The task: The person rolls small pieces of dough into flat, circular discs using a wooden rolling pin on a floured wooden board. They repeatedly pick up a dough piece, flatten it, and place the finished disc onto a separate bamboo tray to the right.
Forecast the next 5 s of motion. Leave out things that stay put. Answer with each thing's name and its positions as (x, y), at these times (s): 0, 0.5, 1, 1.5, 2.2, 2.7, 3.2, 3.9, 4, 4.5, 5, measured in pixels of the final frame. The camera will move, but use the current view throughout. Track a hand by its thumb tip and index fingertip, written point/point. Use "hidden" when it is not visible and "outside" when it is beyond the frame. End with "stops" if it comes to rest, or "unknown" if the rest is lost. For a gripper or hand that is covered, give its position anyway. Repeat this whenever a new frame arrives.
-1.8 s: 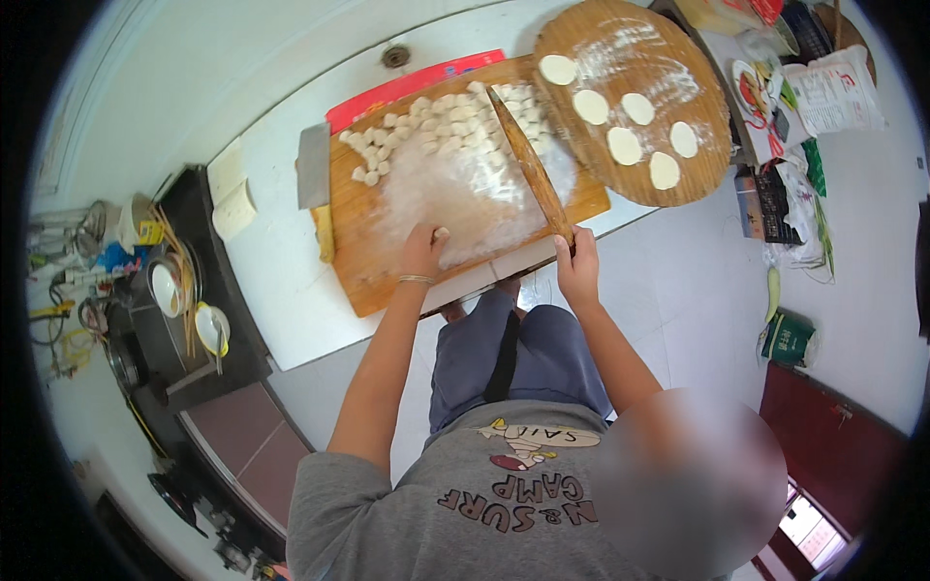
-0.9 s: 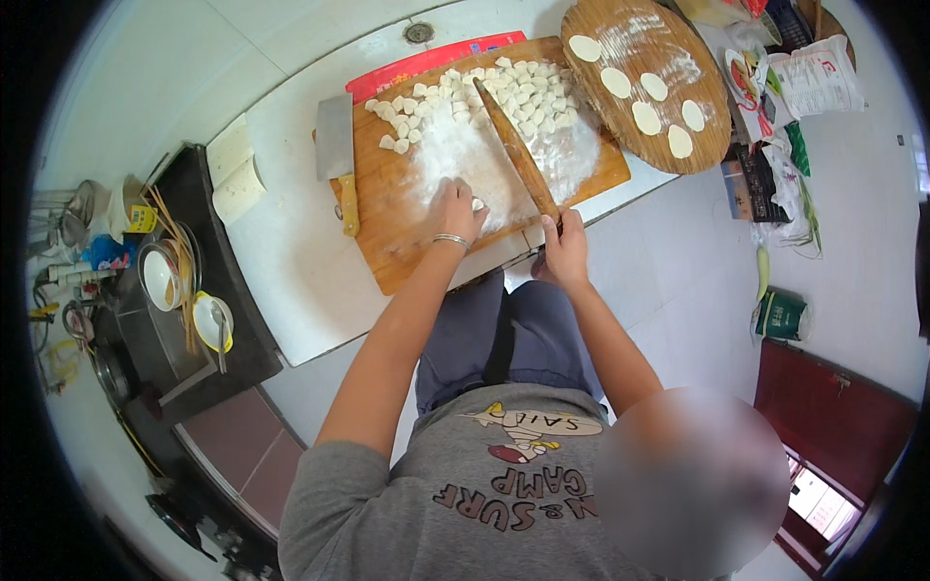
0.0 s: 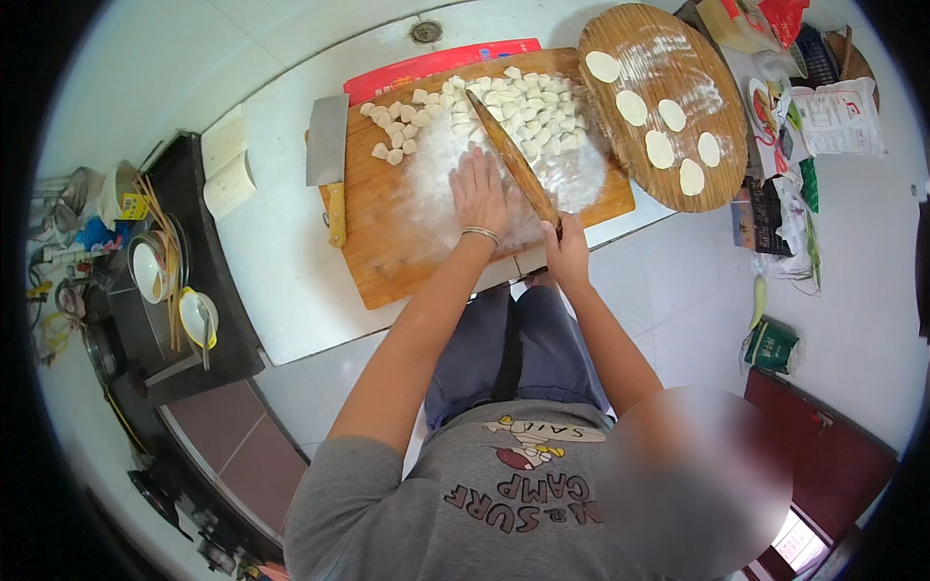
wooden rolling pin: (514, 161) (491, 195) (482, 207) (472, 233) (494, 177) (478, 218) (468, 231) (457, 204) (461, 205) (500, 167) (497, 205)
left hand: (513, 191)/(487, 159) (450, 196)/(422, 163) (442, 199)/(428, 164) (437, 223)/(423, 187) (479, 231)/(475, 200) (445, 229)/(424, 193) (434, 244)/(417, 208) (467, 222)/(464, 188) (475, 224)/(475, 200) (476, 220)/(481, 209) (445, 208)/(436, 178)
right hand: (545, 223)/(555, 217) (538, 237)/(546, 222) (523, 198)/(532, 165) (515, 226)/(526, 187) (548, 224)/(556, 209) (525, 216)/(529, 181) (521, 217)/(523, 183) (513, 218)/(515, 192) (513, 221)/(516, 197) (549, 214)/(556, 199) (552, 228)/(557, 211)

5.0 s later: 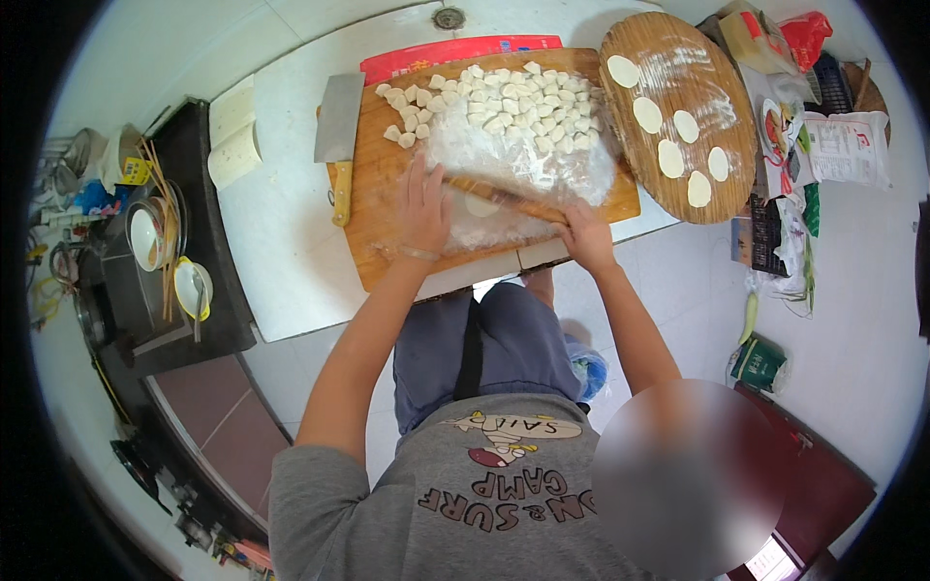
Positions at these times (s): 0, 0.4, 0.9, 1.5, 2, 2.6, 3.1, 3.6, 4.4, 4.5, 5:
wooden rolling pin: (503, 198) (477, 182) (476, 204) (473, 219) (535, 162) (496, 206) (481, 211) (502, 160) (574, 160) stops
left hand: (451, 196)/(445, 165) (437, 183)/(418, 146) (437, 207)/(414, 170) (435, 226)/(421, 194) (475, 191)/(471, 177) (446, 218)/(431, 192) (444, 208)/(427, 172) (494, 226)/(488, 186) (485, 202)/(473, 184) (485, 202)/(472, 183) (490, 200)/(484, 191)
right hand: (556, 225)/(562, 208) (526, 173)/(531, 139) (527, 189)/(529, 155) (523, 233)/(522, 205) (568, 227)/(582, 213) (551, 243)/(558, 220) (529, 207)/(538, 173) (549, 204)/(560, 191) (598, 234)/(608, 225) stops

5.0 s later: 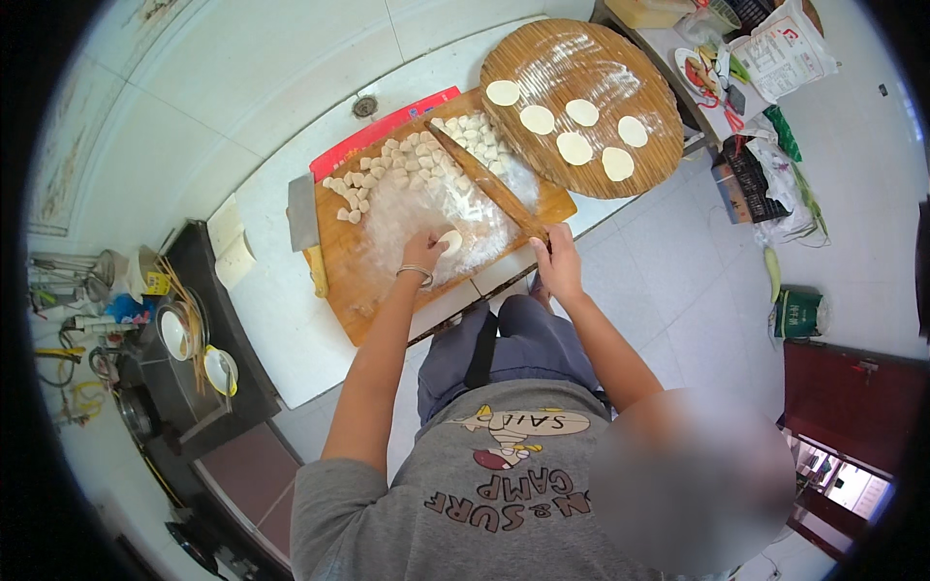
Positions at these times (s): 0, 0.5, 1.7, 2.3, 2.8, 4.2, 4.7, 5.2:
wooden rolling pin: (490, 183) (568, 145) (491, 179) (465, 195) (462, 199) (423, 240) (445, 246) (435, 273)
small piece of dough: (449, 243) (539, 132) (551, 84) stops
small piece of dough: hidden hidden (438, 241) (445, 251) hidden (434, 260) (442, 257) (443, 255)
left hand: (446, 246)/(440, 239) (532, 119)/(533, 121) (442, 254)/(445, 242) (453, 249)/(433, 228) (439, 232)/(411, 212) (407, 256)/(383, 234) (423, 278)/(404, 252) (416, 297)/(387, 271)
right hand: (534, 240)/(543, 229) (591, 220)/(598, 213) (535, 237)/(543, 228) (509, 240)/(518, 229) (514, 237)/(523, 226) (476, 249)/(472, 228) (500, 254)/(496, 236) (473, 248)/(463, 219)

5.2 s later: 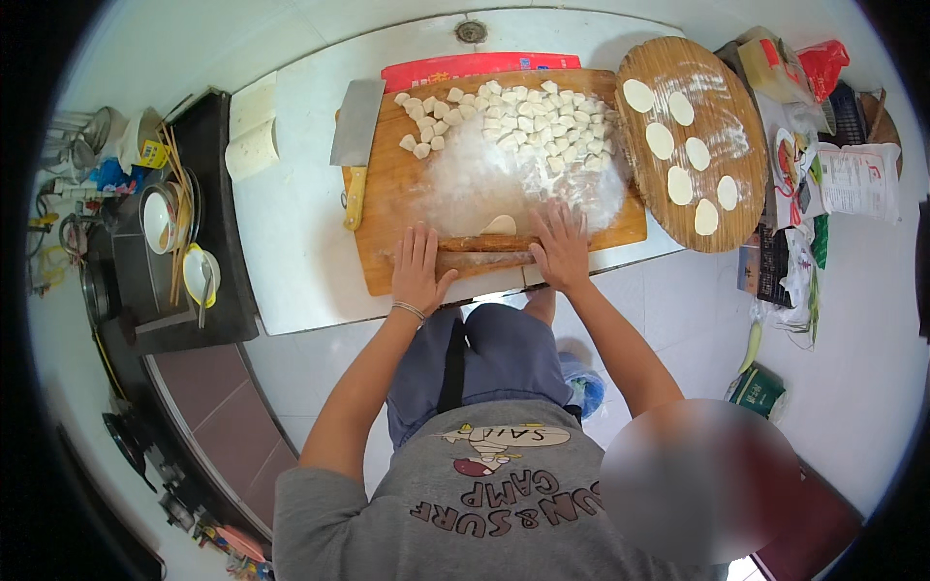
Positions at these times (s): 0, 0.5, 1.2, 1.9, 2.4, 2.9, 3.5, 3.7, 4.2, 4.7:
wooden rolling pin: (484, 244) (484, 234) (534, 183) (475, 219) (472, 207) (474, 213) (525, 174) (559, 174) (500, 212) (487, 240)
small piece of dough: (500, 228) (498, 227) (499, 225) (491, 212) (493, 223) (492, 227) stops
left hand: (452, 261)/(430, 222) (457, 250)/(434, 212) (496, 246)/(498, 235) (438, 223)/(415, 191) unknown
right hand: (534, 233)/(536, 199) (539, 243)/(534, 217) (569, 245)/(580, 230) (522, 206)/(521, 177) (512, 183)/(507, 149) (520, 188)/(516, 156) (570, 231)/(582, 214) (583, 243)/(597, 230) (556, 253)/(564, 233) (531, 253)/(541, 223)

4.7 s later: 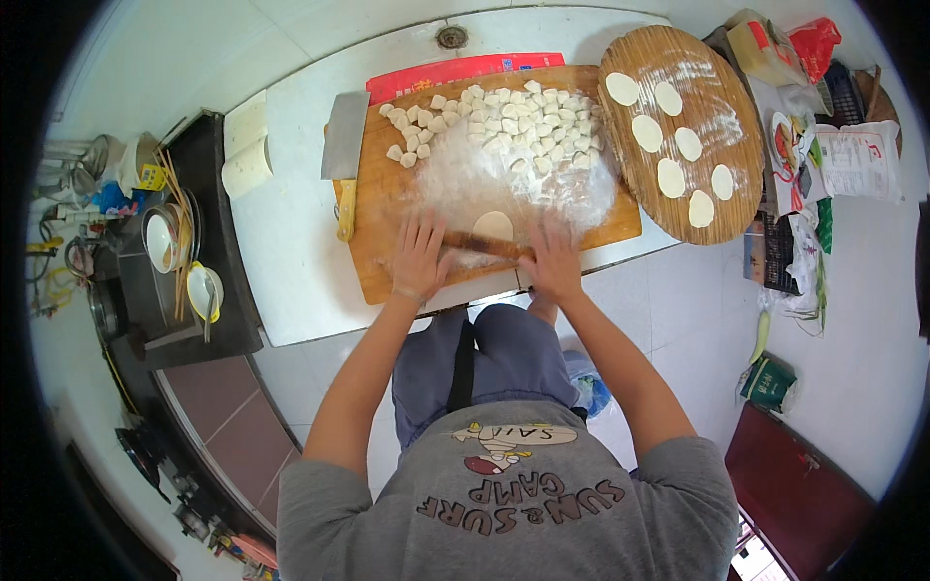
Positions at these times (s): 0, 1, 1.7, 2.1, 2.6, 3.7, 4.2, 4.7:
wooden rolling pin: (481, 244) (518, 186) (471, 241) (465, 245) (533, 175) (510, 177) (563, 179) (695, 189)
small piece of dough: (493, 229) (483, 224) (485, 224) (484, 224) (485, 222) (487, 218) (482, 218) (650, 177)
left hand: (452, 244)/(442, 210) (465, 231)/(456, 219) (440, 249)/(428, 211) (433, 255)/(418, 219) (491, 261)/(489, 222) (473, 224)/(467, 194) (480, 211)/(472, 198) (650, 170)/(650, 159)
right hand: (525, 254)/(534, 224) (561, 243)/(572, 226) (517, 246)/(520, 211) (514, 253)/(511, 222) (569, 239)/(580, 215) (554, 229)/(558, 214) (591, 246)/(593, 233) (680, 262)/(676, 252)

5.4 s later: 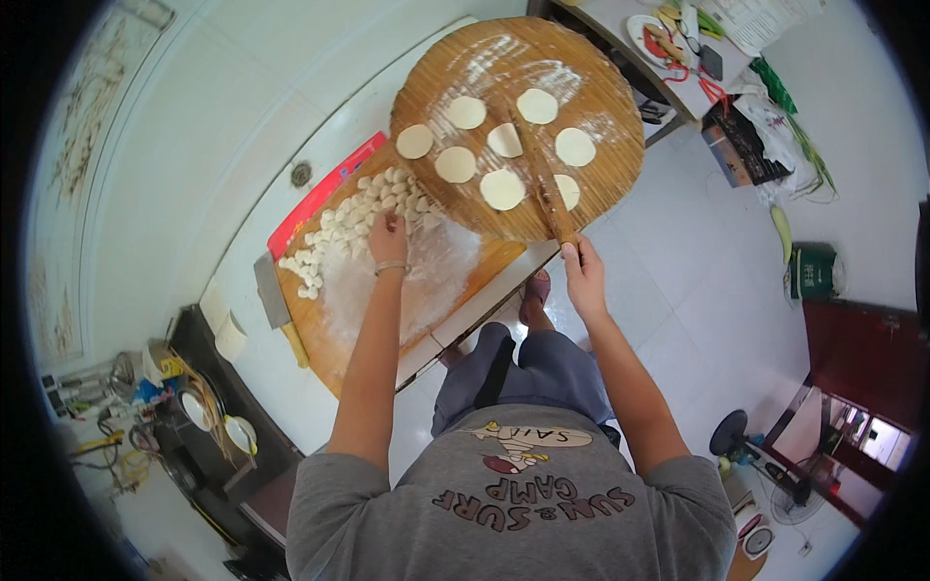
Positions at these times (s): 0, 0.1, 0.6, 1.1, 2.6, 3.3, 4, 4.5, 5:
wooden rolling pin: (542, 174) (503, 182) (449, 230) (405, 261) (402, 267) (387, 325) (390, 335) (378, 290) (405, 274)
small piece of dough: (392, 219) (401, 238) (391, 272) (383, 304) hidden (392, 319) (393, 323) (397, 299) (402, 313)
left hand: (403, 215)/(395, 208) (407, 237)/(399, 227) (409, 253)/(402, 243) (396, 313)/(390, 302) (401, 309)/(376, 291) (368, 334)/(339, 317) unknown
right hand: (565, 246)/(564, 237) (542, 252)/(542, 239) (492, 291)/(495, 277) (457, 309)/(463, 296) (447, 301)/(454, 286) (434, 316)/(427, 297) (422, 318)/(407, 292) (431, 309)/(428, 290) (458, 294)/(450, 275)

